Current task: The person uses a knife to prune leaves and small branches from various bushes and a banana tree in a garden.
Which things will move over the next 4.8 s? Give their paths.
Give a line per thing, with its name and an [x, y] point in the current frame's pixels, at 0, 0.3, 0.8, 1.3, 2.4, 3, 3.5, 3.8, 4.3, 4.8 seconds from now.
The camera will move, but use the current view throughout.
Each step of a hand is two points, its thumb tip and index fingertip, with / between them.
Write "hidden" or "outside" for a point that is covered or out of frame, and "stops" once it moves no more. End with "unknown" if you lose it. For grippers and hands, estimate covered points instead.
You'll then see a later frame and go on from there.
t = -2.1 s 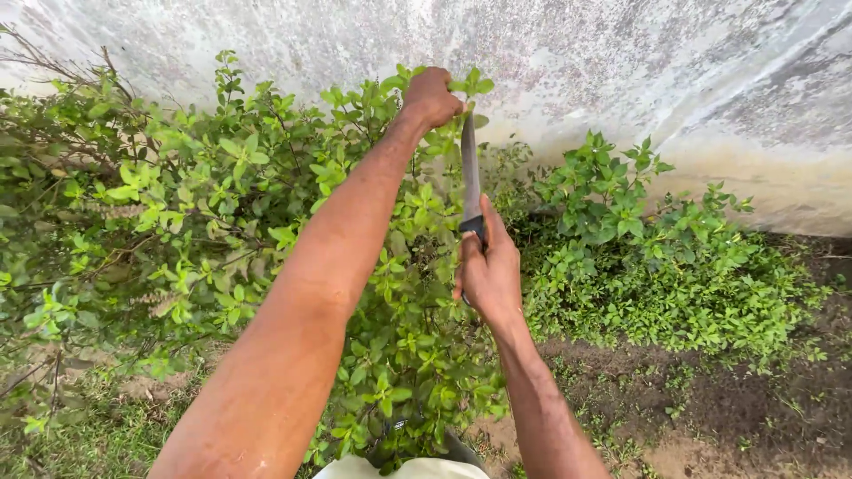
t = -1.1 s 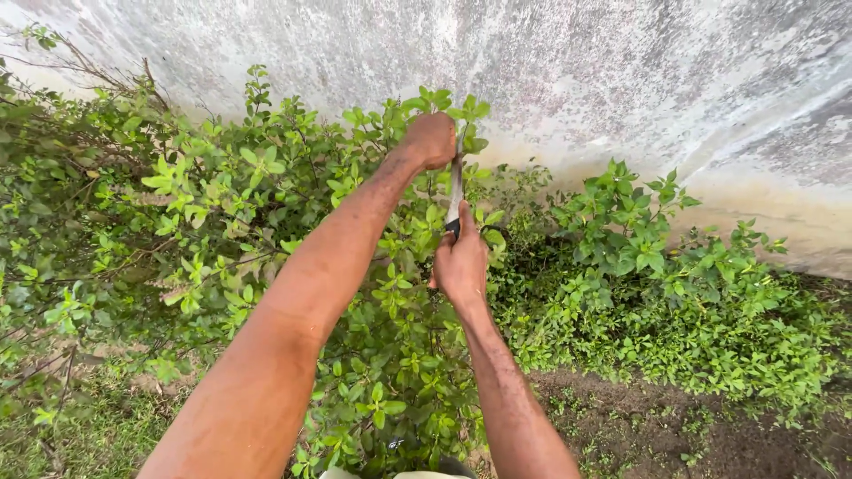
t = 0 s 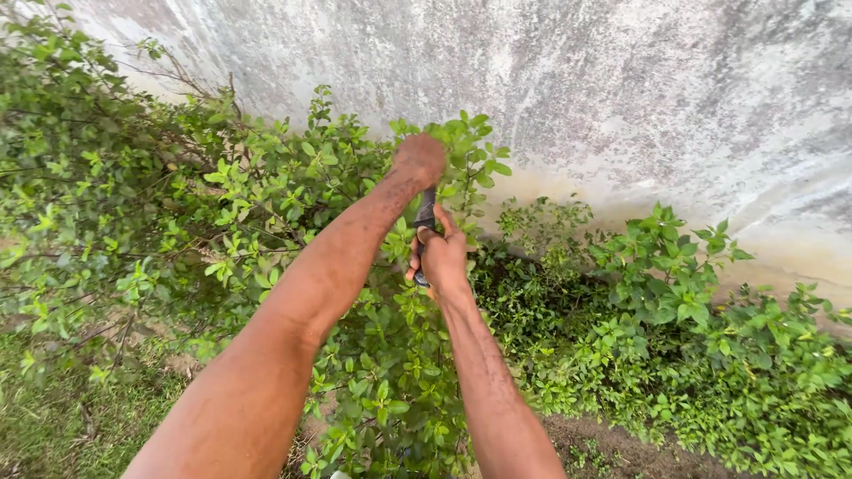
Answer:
black-handled knife: [426, 213] [405, 223] [547, 234] [512, 235] [286, 285] [253, 297] [234, 317] [230, 317] [231, 324] [185, 342]
left hand: [432, 165]/[426, 163] [446, 155]/[442, 159] [519, 131]/[525, 130] [478, 191]/[486, 170] [243, 284]/[235, 279] [214, 281]/[207, 285] [215, 293]/[212, 297] [218, 291]/[210, 299] [203, 285]/[203, 289] [187, 268]/[188, 273]
right hand: [424, 229]/[436, 204] [396, 222]/[399, 199] [532, 263]/[564, 232] [504, 268]/[527, 234] [300, 313]/[296, 276] [262, 328]/[263, 288] [245, 356]/[245, 308] [244, 356]/[246, 308] [232, 349]/[245, 306] [191, 362]/[198, 324]

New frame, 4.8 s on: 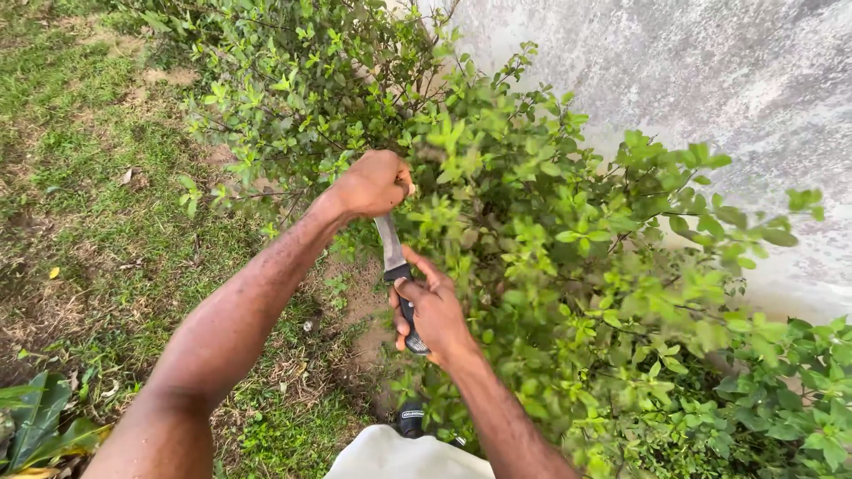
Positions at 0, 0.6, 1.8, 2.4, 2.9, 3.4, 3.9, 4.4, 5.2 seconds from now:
black-handled knife: [394, 261] [588, 244] [510, 193] [471, 197] [469, 201] [433, 197] [390, 211] [469, 268] [549, 257]
left hand: [401, 189]/[397, 192] [566, 119]/[565, 112] [484, 130]/[480, 91] [457, 138]/[457, 133] [461, 150]/[461, 151] [426, 159]/[418, 155] [411, 157]/[406, 158] [502, 102]/[513, 103] [442, 313]/[454, 299]
right hand: [400, 283]/[404, 248] [553, 281]/[598, 248] [499, 225]/[527, 188] [466, 237]/[483, 196] [470, 234]/[481, 194] [435, 228]/[441, 191] [396, 239]/[402, 203] [476, 313]/[478, 263] [551, 296]/[561, 253]

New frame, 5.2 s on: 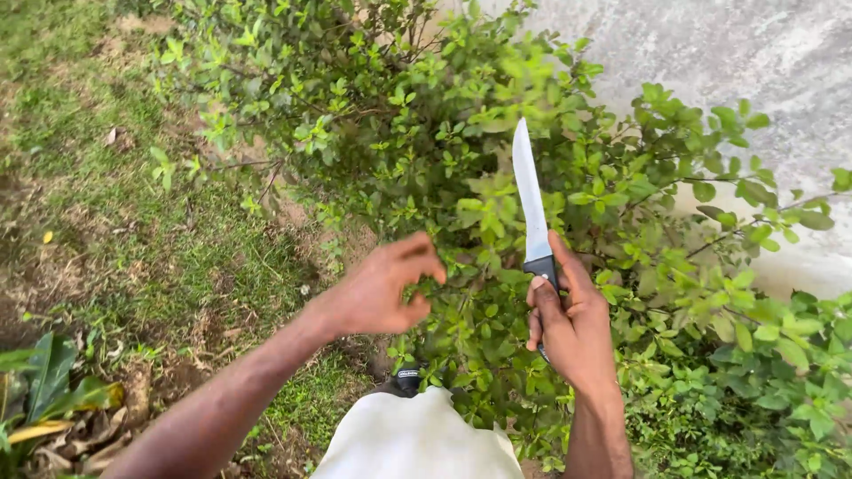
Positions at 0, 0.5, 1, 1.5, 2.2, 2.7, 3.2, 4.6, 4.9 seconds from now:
black-handled knife: [537, 239] [488, 271] [419, 322] [376, 362] [377, 274] [385, 245] [552, 295] [513, 341] [493, 338]
left hand: [420, 298]/[433, 284] [405, 298]/[417, 292] [391, 286]/[391, 267] [373, 300]/[372, 288] [378, 287]/[368, 274] [370, 289]/[364, 282] [477, 213]/[482, 196] [455, 273]/[457, 268] [456, 273]/[456, 271]
right hand: [537, 282]/[551, 235] [494, 317]/[503, 266] [427, 374]/[434, 320] [381, 394]/[389, 348] [386, 330]/[384, 269] [407, 315]/[401, 254] [541, 347]/[565, 293] [518, 385]/[520, 338] [501, 372]/[501, 329]

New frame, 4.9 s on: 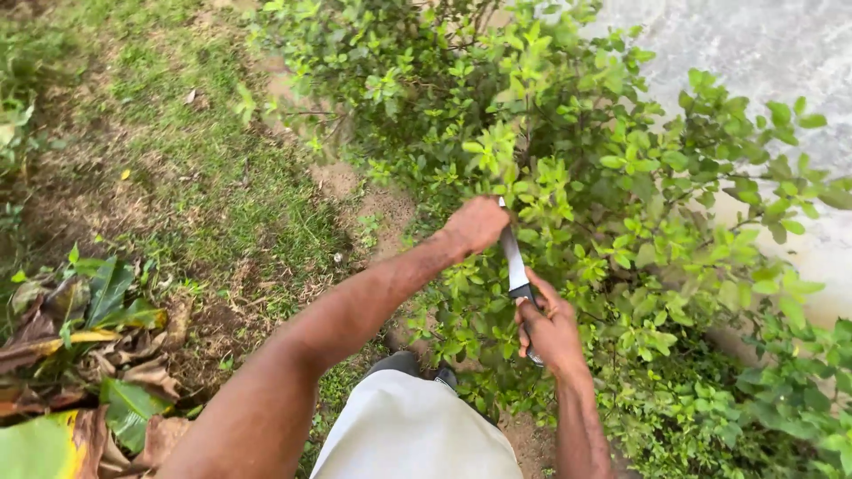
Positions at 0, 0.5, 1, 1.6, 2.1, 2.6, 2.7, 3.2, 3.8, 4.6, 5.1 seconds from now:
black-handled knife: [516, 275] [550, 274] [402, 254] [683, 195] [648, 210] [521, 142] [501, 132] [428, 145] [494, 166] [501, 157] [489, 152]
left hand: [488, 226]/[489, 225] [500, 240]/[495, 226] [503, 269]/[504, 252] [508, 68]/[507, 66] [554, 232]/[570, 211] [403, 142]/[408, 136] [392, 136]/[398, 130] [447, 97]/[460, 92] [519, 147]/[559, 145] [524, 137]/[529, 143] [515, 144]/[512, 147]
right hand: [519, 305]/[524, 269] [546, 303]/[559, 265] [454, 311]/[438, 273] [629, 253]/[687, 212] [619, 256]/[670, 221] [494, 175]/[532, 152] [471, 162]/[511, 144] [399, 165]/[438, 153] [465, 176]/[501, 175] [472, 171]/[503, 167] [464, 162]/[482, 163]

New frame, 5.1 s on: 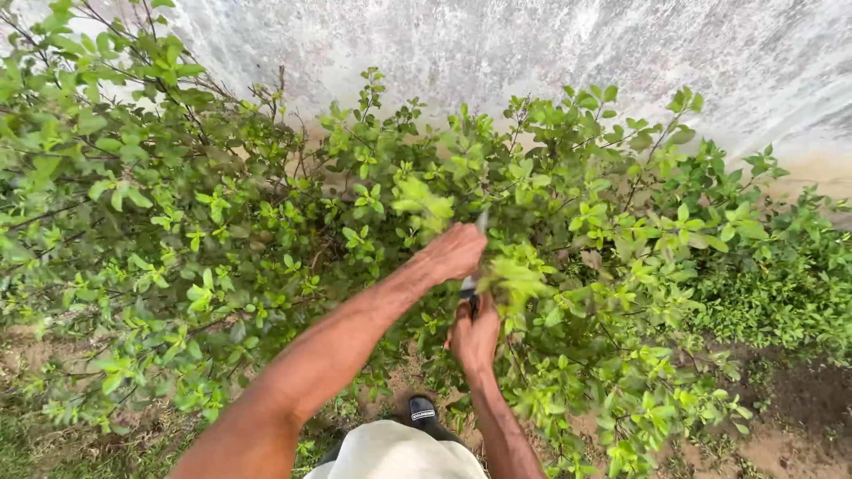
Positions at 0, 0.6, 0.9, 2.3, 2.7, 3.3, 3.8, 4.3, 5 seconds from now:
black-handled knife: [470, 282] [508, 289] [486, 298] [467, 281] [465, 272] [438, 268] [409, 277] [440, 305] [449, 257]
left hand: [468, 252]/[467, 256] [415, 250]/[424, 239] [411, 222]/[426, 188] [448, 217]/[446, 202] [442, 214]/[436, 208] [423, 214]/[414, 213] [396, 206]/[387, 210] [417, 135]/[423, 105] [429, 162]/[427, 164]
right hand: [463, 310]/[470, 294] [485, 323]/[513, 297] [472, 336]/[501, 310] [465, 312]/[474, 282] [466, 306]/[472, 275] [442, 293]/[441, 262] [411, 303]/[415, 275] [440, 344]/[453, 302] [443, 295]/[461, 258]

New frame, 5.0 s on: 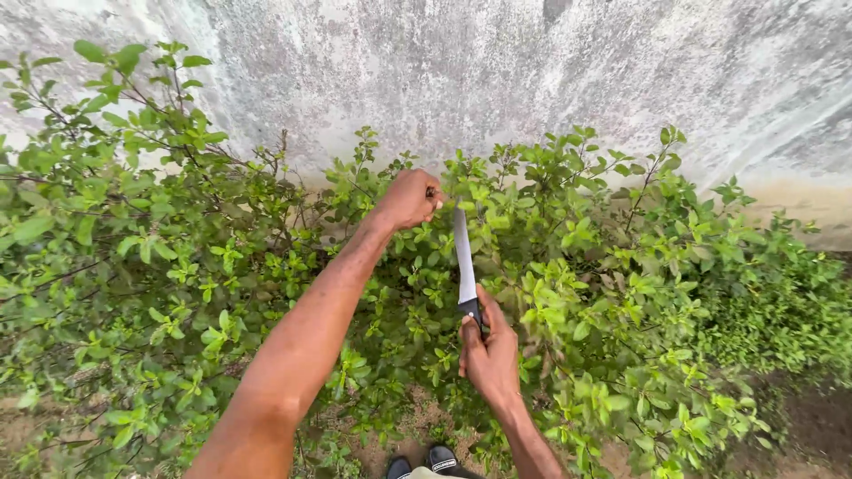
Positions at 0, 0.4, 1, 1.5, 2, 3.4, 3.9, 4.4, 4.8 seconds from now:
black-handled knife: [467, 286] [464, 259] [451, 247] [426, 264] [559, 225] [497, 201] [482, 199] [513, 186] [576, 200]
left hand: [440, 203]/[437, 204] [443, 190]/[439, 175] [427, 193]/[427, 194] [415, 164]/[409, 166] [473, 153]/[486, 151] [454, 170]/[454, 172] [459, 171]/[457, 167] [487, 143]/[482, 142] [508, 144]/[510, 140]
right hand: [465, 321]/[478, 287] [464, 292]/[475, 259] [453, 273]/[455, 244] [431, 293]/[432, 259] [556, 258]/[567, 223] [505, 224]/[498, 196] [490, 204]/[481, 195] [522, 205]/[514, 191] [581, 221]/[577, 201]

